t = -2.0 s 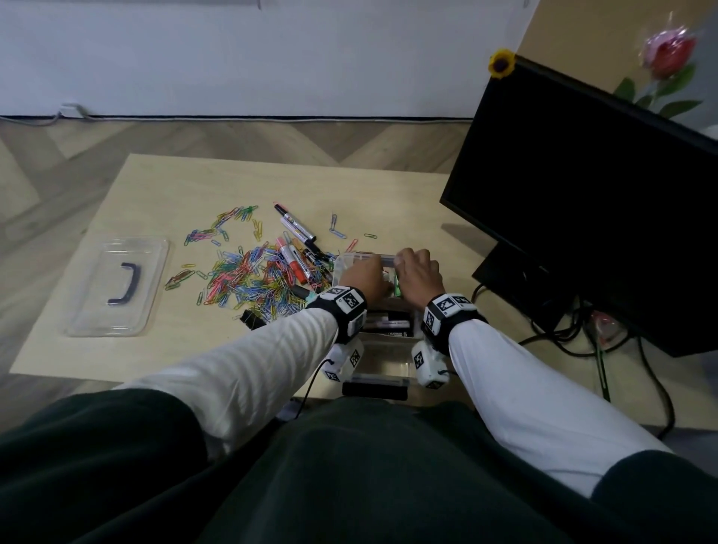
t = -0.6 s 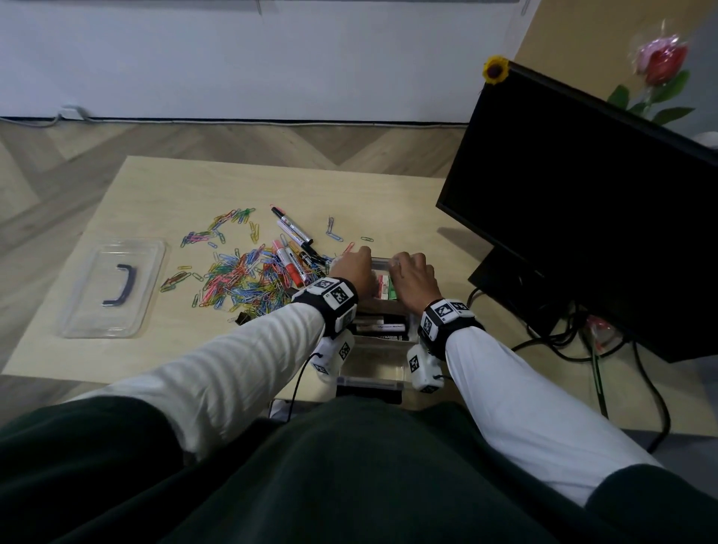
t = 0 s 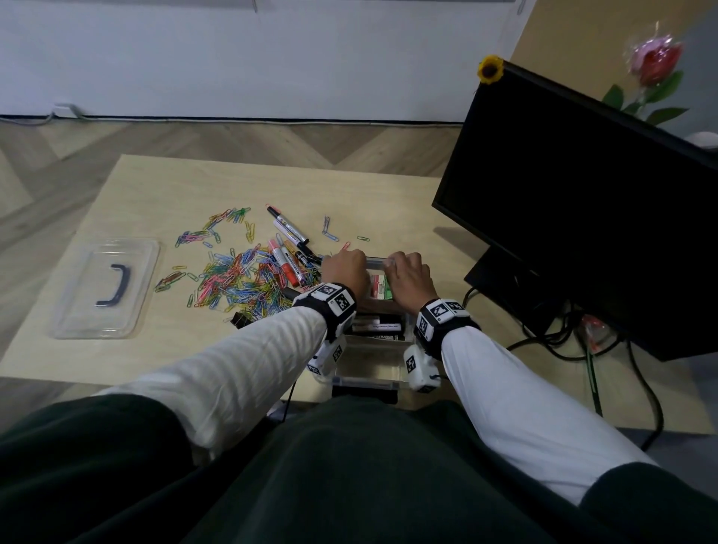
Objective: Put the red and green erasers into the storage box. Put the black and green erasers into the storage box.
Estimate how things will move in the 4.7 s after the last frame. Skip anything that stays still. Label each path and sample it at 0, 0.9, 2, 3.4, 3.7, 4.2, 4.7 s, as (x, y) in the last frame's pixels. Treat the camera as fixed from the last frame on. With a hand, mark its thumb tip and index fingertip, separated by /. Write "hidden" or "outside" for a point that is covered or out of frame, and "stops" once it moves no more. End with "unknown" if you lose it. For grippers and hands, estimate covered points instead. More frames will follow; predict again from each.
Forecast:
small black binder clip: hidden (305, 335) (305, 335) hidden (325, 254) (357, 269) hidden
left hand: (361, 269)/(356, 269) (280, 295)/(282, 300) (281, 331)/(276, 333) (298, 305)/(294, 303) (325, 257)/(323, 261) (330, 257)/(331, 263) (317, 257)/(322, 273)
right hand: (387, 261)/(389, 264) (336, 271)/(346, 256) (331, 278)/(344, 252) (349, 254)/(343, 254) (338, 274)/(332, 258) (362, 279)/(358, 290) (341, 274)/(351, 291)

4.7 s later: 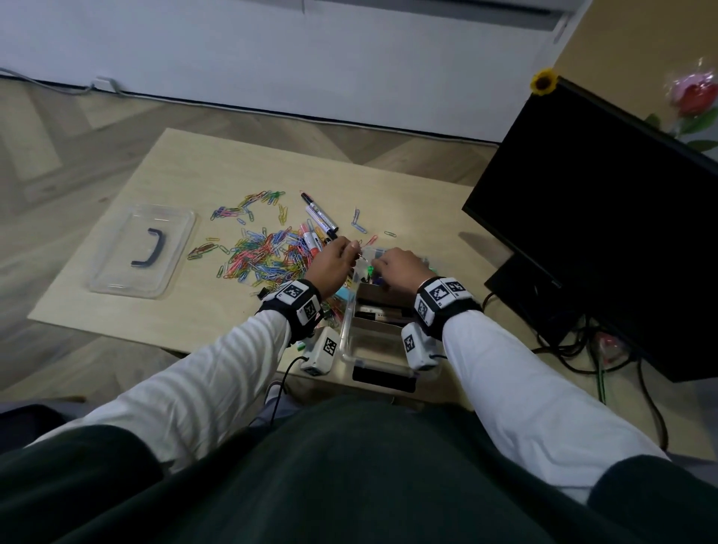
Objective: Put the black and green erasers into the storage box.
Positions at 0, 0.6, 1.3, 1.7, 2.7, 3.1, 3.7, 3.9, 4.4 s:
small black binder clip: hidden hidden (369, 249) (380, 242) (368, 268) (368, 268) (368, 268) hidden hidden
left hand: (356, 240)/(357, 257) (377, 252)/(375, 259) (358, 256)/(366, 245) (377, 246)/(370, 246) (356, 258)/(354, 256) (356, 259)/(353, 258) (355, 259)/(354, 263) (349, 262)/(347, 271) (310, 321)/(304, 316)
right hand: (374, 260)/(381, 279) (386, 246)/(385, 257) (379, 256)/(380, 262) (377, 255)/(379, 259) (387, 306)/(366, 306) (377, 310)/(363, 315) (377, 291)/(371, 296) (372, 263)/(372, 273) (374, 266)/(368, 274)

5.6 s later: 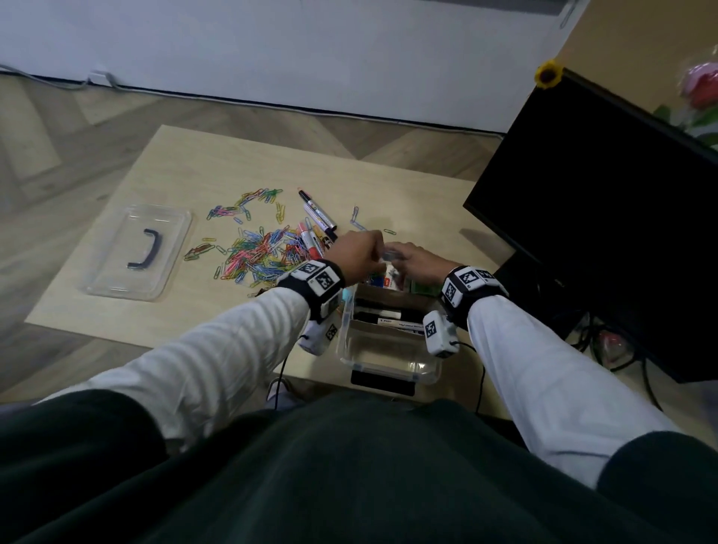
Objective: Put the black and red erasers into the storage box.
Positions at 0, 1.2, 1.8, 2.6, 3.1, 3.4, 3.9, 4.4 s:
large black binder clip: hidden hidden hidden (332, 240) (386, 232) (388, 244) (371, 253) (388, 252)
left hand: (383, 263)/(379, 254) (292, 268)/(291, 263) (274, 306)/(262, 281) (351, 253)/(339, 240) (397, 253)/(384, 227) (378, 257)/(374, 233) (355, 252)/(357, 251) (314, 304)/(313, 303)
right hand: (390, 266)/(376, 254) (356, 263)/(370, 238) (355, 261)/(369, 244) (386, 231)/(374, 244) (399, 218)/(387, 230) (394, 239)/(395, 245) (371, 260)/(373, 257) (382, 249)/(385, 248)

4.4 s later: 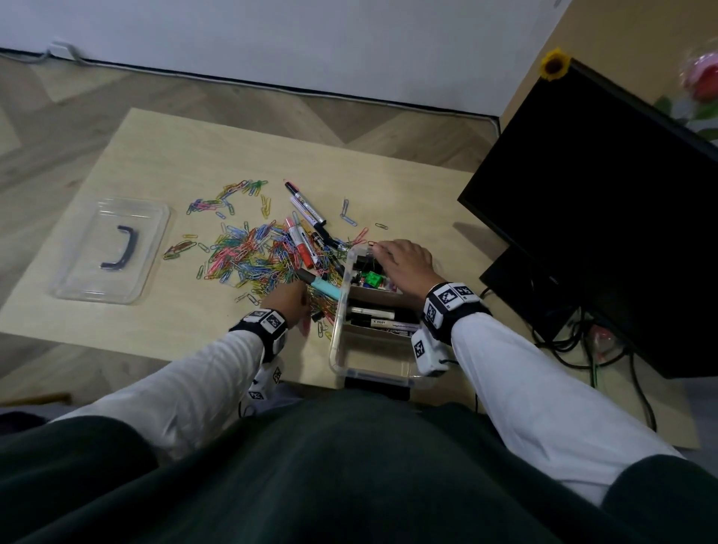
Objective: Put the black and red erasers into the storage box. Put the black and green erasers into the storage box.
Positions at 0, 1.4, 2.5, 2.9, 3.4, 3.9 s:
clear plastic storage box: (385, 320) (413, 324) (395, 322) stops
large black binder clip: (363, 264) (363, 264) (363, 264) (363, 264) (399, 286) (399, 272)
small black binder clip: (317, 315) hidden (400, 242) hidden hidden hidden
left hand: (304, 304)/(303, 303) (327, 297)/(326, 282) (405, 240)/(394, 237) (382, 250)/(378, 250) (381, 248)/(384, 257) (383, 233)/(384, 242)
right hand: (376, 248)/(378, 246) (423, 267)/(414, 260) (403, 250)/(399, 245) (415, 263)/(407, 261) (413, 276)/(404, 279) (403, 265)/(398, 252)

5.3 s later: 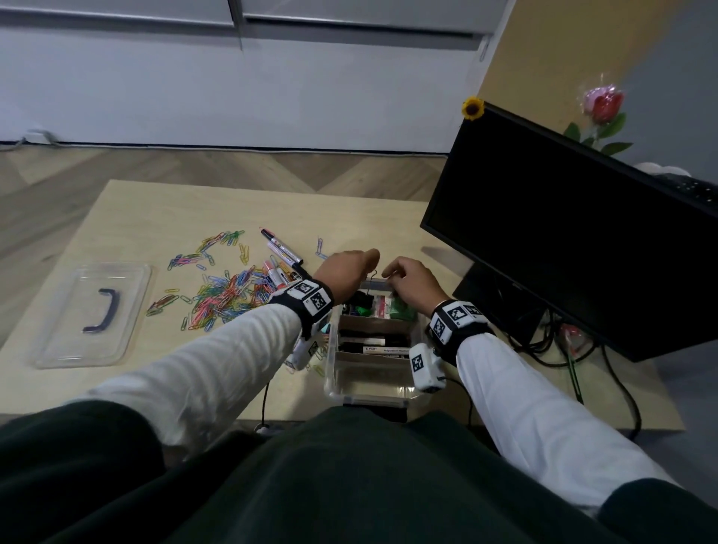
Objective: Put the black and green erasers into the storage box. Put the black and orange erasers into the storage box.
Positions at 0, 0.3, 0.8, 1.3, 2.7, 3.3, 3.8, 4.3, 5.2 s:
light blue highlighter: hidden hidden hidden hidden (306, 324) (306, 324) hidden hidden (305, 273)
white marker with red cap: (276, 277) (276, 277) (276, 277) (276, 277) (276, 277) (276, 277) (275, 292) (261, 301) (255, 273)
white marker with black cap: (286, 281) (286, 281) (286, 281) (286, 281) (286, 281) (286, 281) (277, 289) (270, 296) (262, 248)
left hand: (367, 271)/(367, 267) (381, 289)/(384, 284) (368, 303)/(368, 295) (367, 304)/(371, 288) (337, 299)/(330, 304) (262, 282)/(264, 285) (268, 285)/(287, 274) (265, 291)/(268, 279) (262, 261)/(256, 275)
right hand: (393, 278)/(383, 278) (408, 283)/(397, 282) (404, 280)/(400, 284) (382, 291)/(395, 282) (409, 275)/(404, 277) (306, 265)/(301, 268) (291, 310)/(295, 315) (287, 316)/(292, 311) (301, 279)/(309, 270)

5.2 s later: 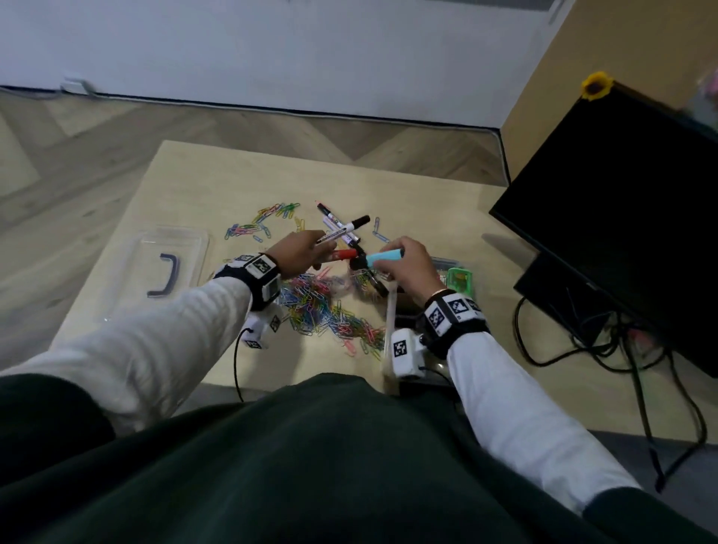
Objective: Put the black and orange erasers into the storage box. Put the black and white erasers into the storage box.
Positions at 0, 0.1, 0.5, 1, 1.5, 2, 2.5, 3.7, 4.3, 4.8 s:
light blue highlighter: (379, 258) (399, 248) (441, 289) (418, 329) (430, 330) stops
white marker with red cap: (335, 256) (355, 253) (417, 269) (422, 279) (445, 274) (439, 298) (431, 316) hidden (423, 319) (423, 319)
white marker with black cap: (343, 230) (359, 226) (415, 245) (417, 251) (446, 254) (441, 256) (451, 257) hidden (422, 313) (422, 313)
left hand: (335, 242)/(326, 255) (353, 239)/(348, 252) (408, 258)/(402, 267) (415, 260)/(404, 277) (433, 263)/(437, 273) (428, 263)/(424, 267) (429, 264)/(426, 268) (420, 309)/(430, 302) (378, 253)/(374, 252) (361, 271)/(377, 256)
right hand: (374, 264)/(382, 255) (397, 250)/(403, 245) (438, 292)/(428, 283) (430, 324)/(425, 324) (452, 269)/(452, 265) (449, 306)/(446, 300) (449, 311)/(442, 314) (444, 268)/(452, 255) (434, 273)/(440, 253) (434, 275)/(441, 254)

